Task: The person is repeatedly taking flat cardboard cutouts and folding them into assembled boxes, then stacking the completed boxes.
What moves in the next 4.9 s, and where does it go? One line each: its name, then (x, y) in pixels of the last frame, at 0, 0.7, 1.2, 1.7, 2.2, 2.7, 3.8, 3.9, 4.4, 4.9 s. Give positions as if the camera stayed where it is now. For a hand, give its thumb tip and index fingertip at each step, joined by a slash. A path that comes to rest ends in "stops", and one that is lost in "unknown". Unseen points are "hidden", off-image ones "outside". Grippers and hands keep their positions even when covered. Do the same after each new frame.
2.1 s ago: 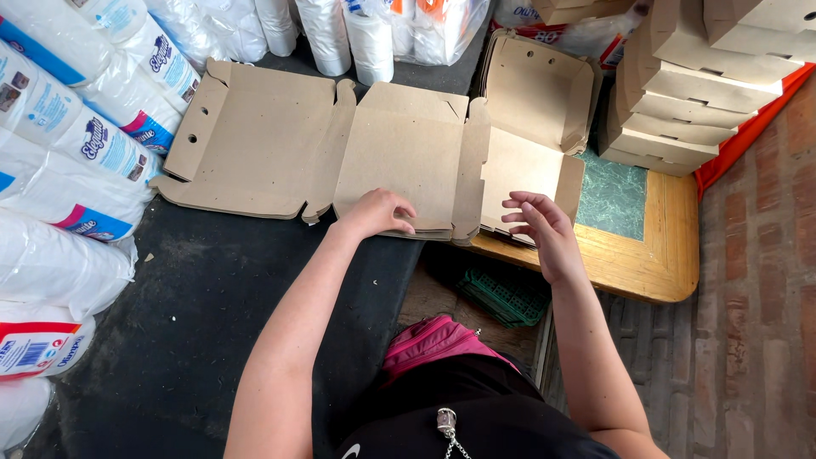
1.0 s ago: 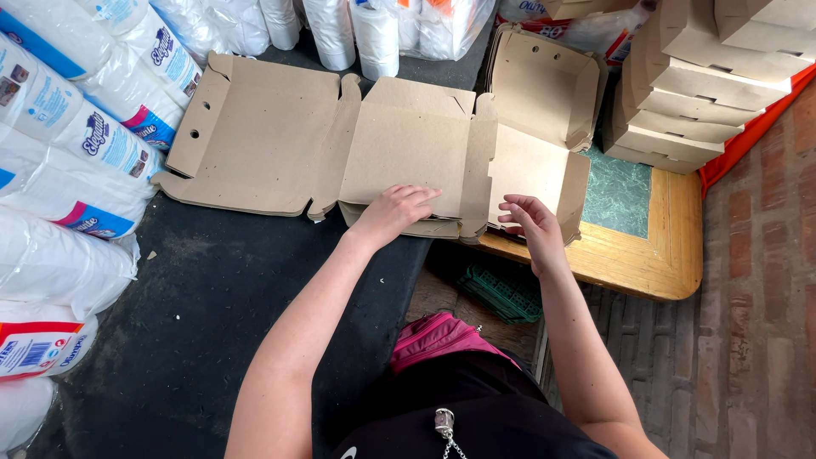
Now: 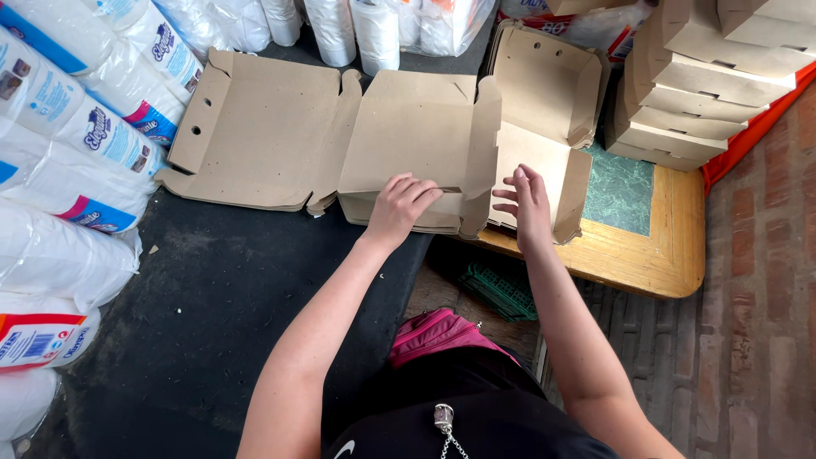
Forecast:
brown cardboard box cutout: (344, 140) (350, 133) (351, 189) (159, 263) (106, 335) (105, 328) (112, 334) (114, 333) (100, 344) (109, 341)
left hand: (434, 197)/(435, 195) (219, 250)/(260, 214) (249, 349)/(229, 342) outside/(259, 457) outside (260, 381)/(262, 384) (257, 384)/(258, 376) (258, 384)/(259, 376) (252, 439)/(237, 429) outside
right hand: (520, 170)/(520, 167) (523, 171)/(517, 150) (531, 148)/(518, 137) (170, 100)/(147, 101) outside (177, 261)/(153, 266) (283, 325)/(280, 328) (284, 327)/(280, 328) (259, 391)/(240, 384) (241, 417)/(243, 413)

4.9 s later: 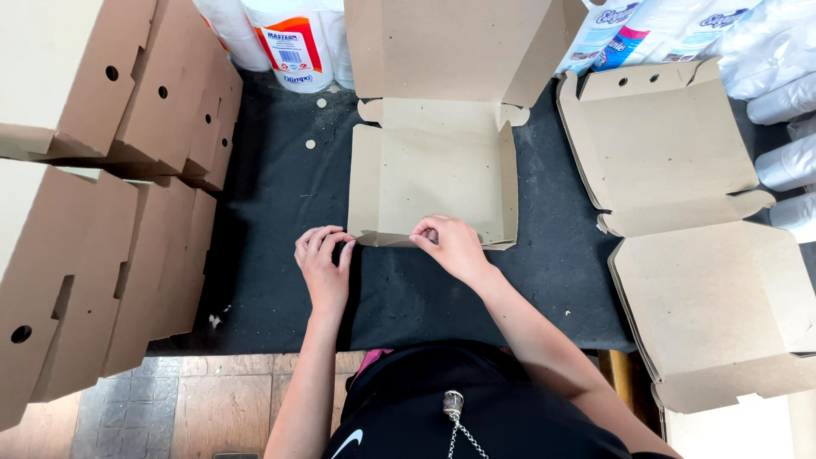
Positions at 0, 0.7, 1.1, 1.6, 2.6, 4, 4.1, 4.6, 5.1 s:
brown cardboard box cutout: (440, 115) (445, 111) (447, 111) (441, 130) (513, 161) (500, 152) (500, 152) (428, 181) (425, 176)
left hand: (354, 240)/(350, 241) (394, 236)/(391, 236) (406, 244)/(403, 241) (412, 251)/(406, 218) (395, 233)/(394, 225) (397, 235)/(395, 226) (396, 234)/(394, 226) (326, 243)/(327, 247) (442, 261)/(460, 237)
right hand: (413, 241)/(415, 241) (414, 238)/(415, 238) (429, 203)/(443, 170) (526, 137)/(531, 132) (496, 242)/(509, 225) (456, 214)/(466, 219) (458, 212)/(467, 219) (477, 256)/(482, 246) (563, 255)/(615, 211)

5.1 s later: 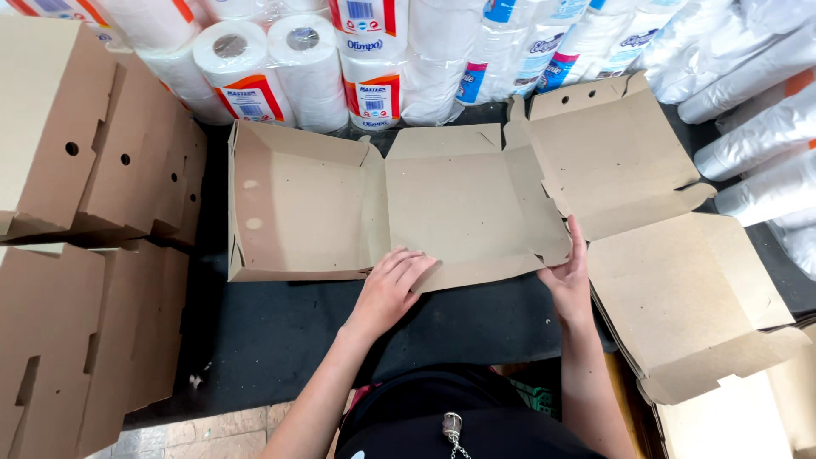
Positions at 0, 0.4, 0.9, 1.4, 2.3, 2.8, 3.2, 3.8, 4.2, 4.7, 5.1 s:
brown cardboard box cutout: (393, 207) (388, 206) (385, 205) (389, 198) (382, 181) (350, 145) (347, 163) (357, 180) (357, 187) (360, 180) (364, 182)
left hand: (419, 287)/(432, 261) (427, 252)/(426, 244) (429, 253)/(429, 252) (438, 236)/(436, 214) (328, 69)/(324, 41) (213, 106)/(209, 87) (222, 195)/(210, 184) (288, 249)/(285, 246) (383, 292)/(395, 289) (379, 248)/(376, 247) (388, 242)/(386, 244)
right hand: (533, 266)/(573, 219) (561, 239)/(560, 238) (518, 246)/(520, 247) (526, 227)/(542, 204) (599, 214)/(636, 178) (398, 305)/(383, 289) (401, 274)/(390, 269) (439, 231)/(434, 227) (431, 235)/(438, 238) (429, 234)/(431, 233) (430, 235)/(431, 235)

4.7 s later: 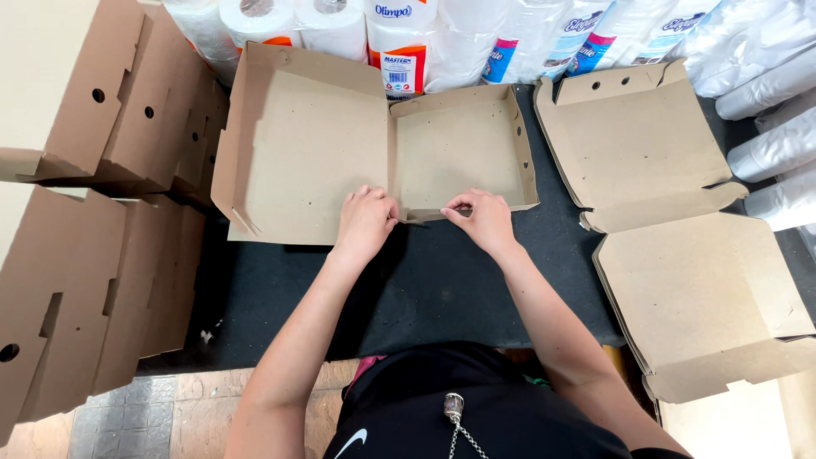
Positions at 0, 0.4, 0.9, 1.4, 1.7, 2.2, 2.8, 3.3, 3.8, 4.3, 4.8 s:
brown cardboard box cutout: (380, 153) (383, 154) (408, 153) (472, 154) (469, 155) (465, 149) (466, 152) (467, 147) (415, 158) (448, 179) (438, 183)
left hand: (394, 223)/(390, 222) (403, 218)/(401, 219) (428, 222)/(422, 213) (412, 232)/(423, 223) (420, 248)/(422, 227) (315, 224)/(315, 227) (342, 225)/(340, 229) (338, 207)/(303, 206) (319, 114)/(283, 87) (375, 207)/(383, 153) (385, 250)/(370, 193)
right hand: (445, 212)/(447, 211) (446, 213)/(447, 213) (461, 205)/(466, 204) (490, 222)/(489, 210) (433, 236)/(426, 222) (436, 210)/(433, 211) (437, 210)/(434, 212) (431, 218)/(428, 216) (572, 185)/(585, 168) (541, 226)/(518, 212) (492, 231)/(505, 216)

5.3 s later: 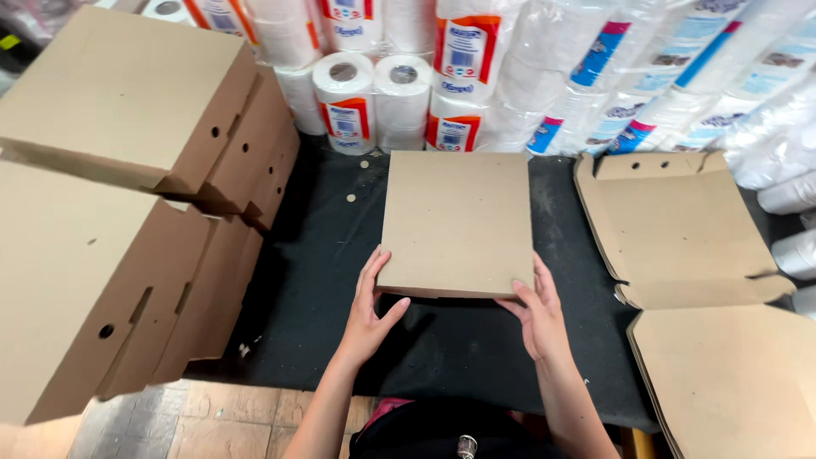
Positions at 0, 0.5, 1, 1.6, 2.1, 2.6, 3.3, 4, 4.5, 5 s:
brown cardboard box cutout: (456, 224) (262, 186) (124, 63) (147, 67) stops
left hand: (411, 301)/(389, 254) (293, 401)/(223, 364) outside outside (292, 350)/(296, 331) (623, 330)/(639, 311) (680, 385)/(683, 395) (627, 309)/(647, 343) (610, 209)/(597, 215) (596, 212)/(592, 190)
right hand: (516, 282)/(531, 253) (380, 210)/(395, 174) (177, 1)/outside (225, 25)/(277, 24) (473, 255)/(472, 237) (627, 456)/(631, 435) outside outside outside outside

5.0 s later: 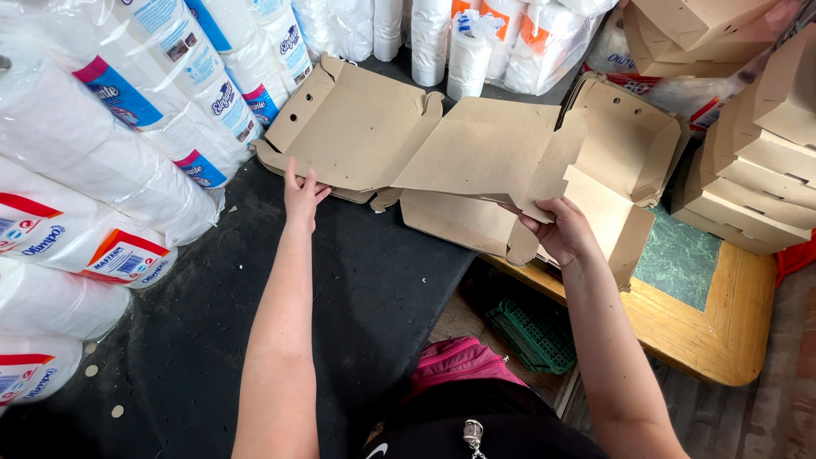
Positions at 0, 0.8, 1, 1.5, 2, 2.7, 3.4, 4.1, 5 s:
brown cardboard box cutout: (418, 143) (403, 165) (405, 168) (424, 101) (405, 162) (222, 300) (188, 290) (177, 296) (204, 248)
brown cardboard box cutout: (446, 219) (446, 219) (446, 219) (446, 219) (446, 219) (446, 219) (400, 166) (412, 159) (417, 154)
left hand: (309, 171)/(291, 160) (268, 195)/(294, 181) (290, 216)/(297, 201) (359, 198)/(309, 158) (283, 266)/(276, 269) (320, 414)/(296, 383) (308, 371)/(308, 366) (298, 398)/(293, 386) (295, 348)/(297, 344)
right hand: (536, 200)/(533, 187) (556, 213)/(551, 197) (563, 210)/(564, 203) (593, 134)/(590, 129) (633, 123)/(616, 113) (124, 98)/(99, 112) (328, 233)/(310, 206) (296, 199)/(295, 163) (222, 142)/(221, 104)

